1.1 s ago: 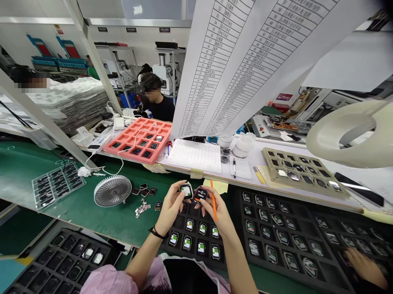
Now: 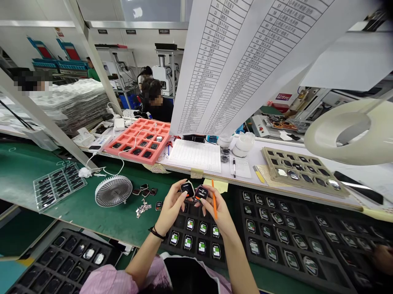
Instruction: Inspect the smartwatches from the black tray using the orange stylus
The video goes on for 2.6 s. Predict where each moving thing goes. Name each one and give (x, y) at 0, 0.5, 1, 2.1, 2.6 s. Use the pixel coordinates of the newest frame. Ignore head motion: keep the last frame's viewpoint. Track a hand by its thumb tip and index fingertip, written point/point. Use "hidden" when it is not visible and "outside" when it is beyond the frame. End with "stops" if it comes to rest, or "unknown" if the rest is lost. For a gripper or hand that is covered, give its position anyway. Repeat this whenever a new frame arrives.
silver-edged smartwatch body: (187, 189) (187, 190) (187, 190) (188, 192) (188, 197)
left hand: (186, 191)/(186, 180) (187, 193)/(186, 181) (188, 194)/(187, 181) (185, 191)/(187, 183) (186, 190)/(189, 189)

